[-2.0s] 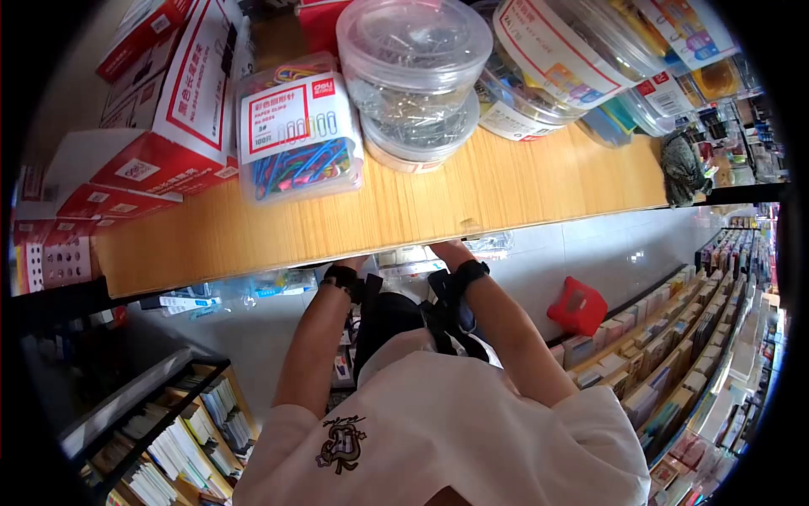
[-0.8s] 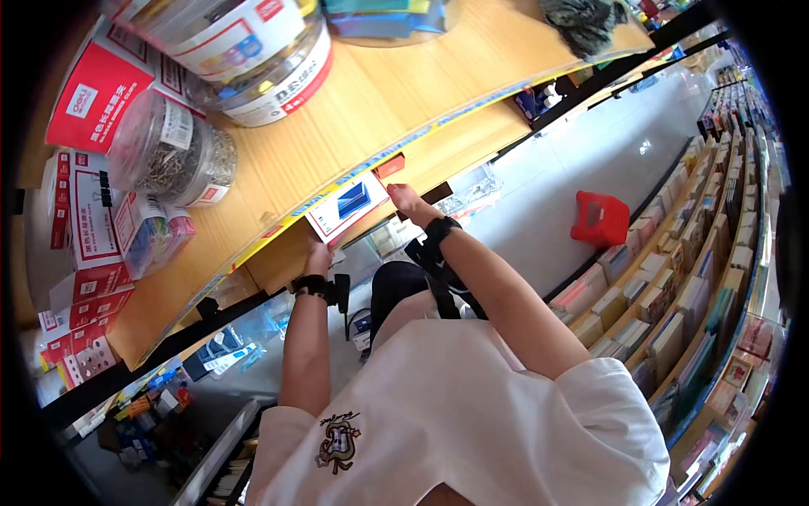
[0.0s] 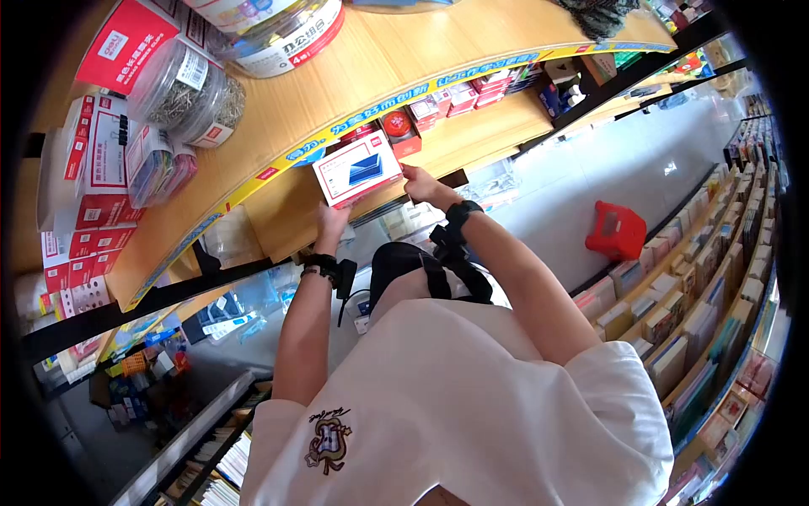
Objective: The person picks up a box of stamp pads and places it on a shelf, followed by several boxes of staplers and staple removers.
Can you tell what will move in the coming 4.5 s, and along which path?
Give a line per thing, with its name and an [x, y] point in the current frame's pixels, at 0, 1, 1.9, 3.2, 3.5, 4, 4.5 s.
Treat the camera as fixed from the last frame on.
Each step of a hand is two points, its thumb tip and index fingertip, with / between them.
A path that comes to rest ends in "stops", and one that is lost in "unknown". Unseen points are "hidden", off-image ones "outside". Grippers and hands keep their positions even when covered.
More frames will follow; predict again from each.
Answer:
stack of red and white stamp pad boxes: [358, 170] [359, 169] [356, 169] [374, 182] [372, 183] [369, 180] [360, 172]
left hand: [354, 200]/[343, 193] [351, 204]/[339, 202] [342, 205]/[316, 185] [351, 220]/[351, 202] [351, 218]/[351, 204] [355, 220]/[351, 204] [377, 321]/[376, 330]
right hand: [407, 183]/[391, 165] [395, 178]/[393, 156] [403, 176]/[394, 145] [407, 155]/[396, 162] [406, 157]/[400, 164] [401, 157]/[397, 165] [426, 193]/[434, 200]

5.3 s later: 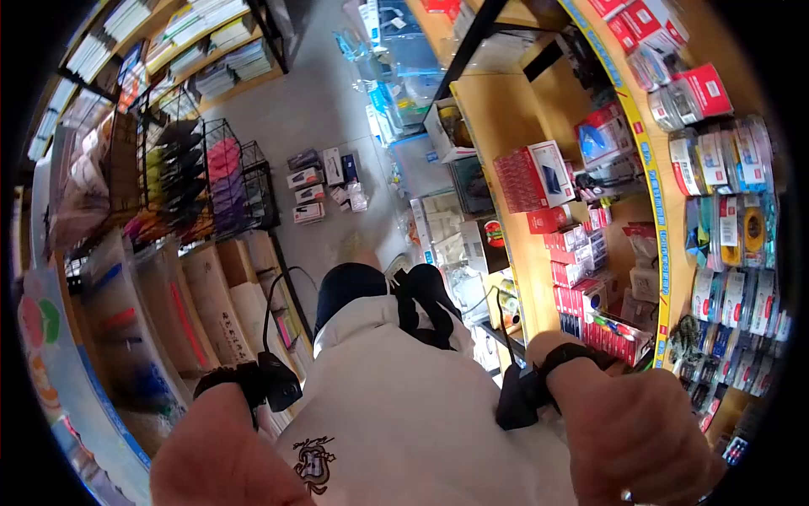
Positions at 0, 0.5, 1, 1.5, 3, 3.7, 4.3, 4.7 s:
plastic-wrapped pack of small boxes: [358, 196] [358, 196] [358, 196] [358, 196] [357, 193] [375, 178] [487, 101] [536, 102]
left hand: outside [144, 450]/[142, 457] [267, 232]/[264, 223] [300, 233]/[299, 229] [316, 236]/[316, 235] [295, 236]/[296, 238] [289, 218]/[289, 220] [331, 216]/[330, 218]
right hand: outside/[649, 498] outside [341, 189]/[354, 177] [351, 210]/[365, 184] [349, 195]/[364, 184] [364, 178]/[391, 162] [481, 104]/[506, 82] [530, 101]/[540, 91]

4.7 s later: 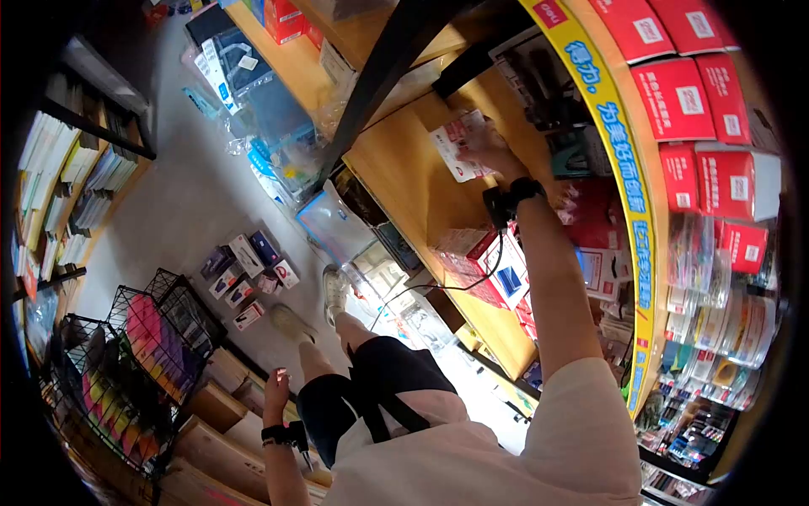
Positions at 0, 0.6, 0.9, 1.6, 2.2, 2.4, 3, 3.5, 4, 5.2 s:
plastic-wrapped pack of small boxes: [463, 144] [493, 175] [495, 180] [497, 180] [494, 174] [488, 181] [488, 181] [488, 181] [488, 181] [500, 173]
white box with red staple remover picture: [286, 273] [286, 273] [286, 273] [286, 273] [286, 273] [286, 273] [286, 273] [286, 272] [283, 332] [263, 375]
left hand: [285, 375]/[284, 370] [283, 374]/[283, 372] [283, 366]/[281, 362] [287, 375]/[287, 371] [266, 399]/[268, 394] [266, 400]/[267, 397] [268, 322]/[269, 320] [277, 349]/[278, 348] [256, 368]/[249, 350] [273, 394]/[248, 374]
right hand: [459, 157]/[468, 130] [487, 177]/[492, 150] [487, 180]/[494, 158] [500, 185]/[508, 165] [452, 181]/[469, 164] [338, 255]/[346, 219] [285, 291]/[291, 273] [281, 283]/[292, 268] [283, 342]/[284, 325] [496, 182]/[511, 171]

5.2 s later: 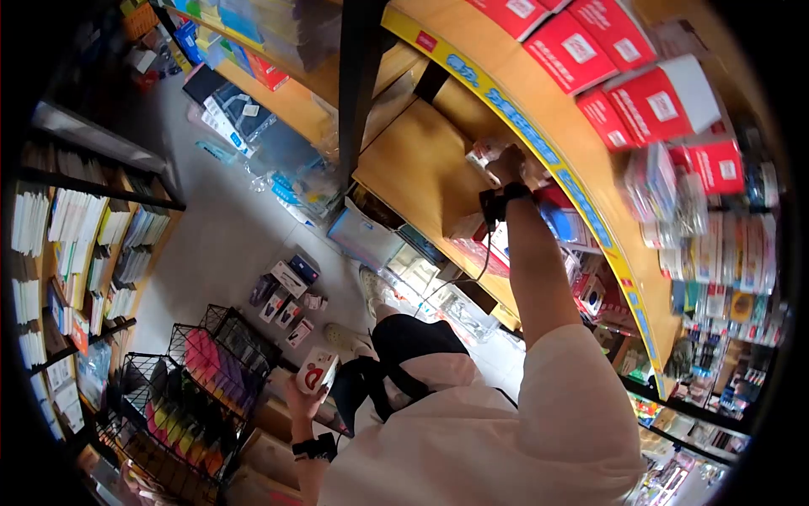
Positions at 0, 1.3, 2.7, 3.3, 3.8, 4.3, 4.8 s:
plastic-wrapped pack of small boxes: [493, 158] [468, 168] [407, 183] [407, 184] [417, 182] [431, 178] [484, 149]
white box with red staple remover picture: [315, 374] [328, 354] hidden hidden hidden hidden hidden
left hand: [325, 389]/[301, 375] [336, 372]/[306, 354] [399, 198]/[387, 174] [396, 200]/[389, 172] [402, 208]/[384, 179] [415, 196]/[396, 180] [466, 164]/[456, 146]
right hand: [492, 166]/[504, 154] [463, 180]/[461, 163] [428, 188]/[421, 164] [423, 189]/[420, 165] [442, 199]/[449, 150] [452, 293]/[446, 255] [466, 312]/[465, 279]

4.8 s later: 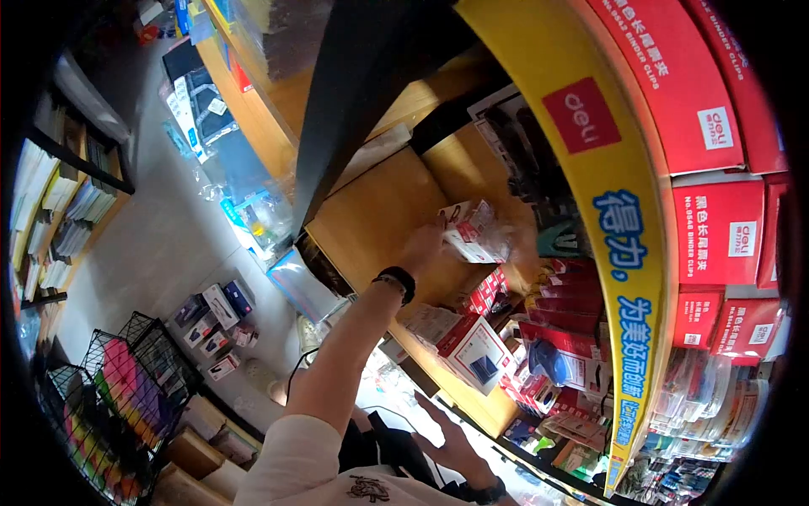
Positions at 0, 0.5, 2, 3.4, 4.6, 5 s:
plastic-wrapped pack of small boxes: [473, 231] [490, 244] [500, 252] [372, 287] hidden hidden
left hand: [446, 245]/[439, 220] [470, 251]/[468, 227] [484, 239]/[494, 217] [223, 405]/[221, 399] [240, 341]/[232, 332] [242, 339]/[231, 326]
right hand: [416, 435]/[422, 398] [423, 448]/[432, 418] [409, 452]/[405, 435] [245, 375]/[248, 355] [247, 344]/[251, 336] [249, 340]/[251, 334]

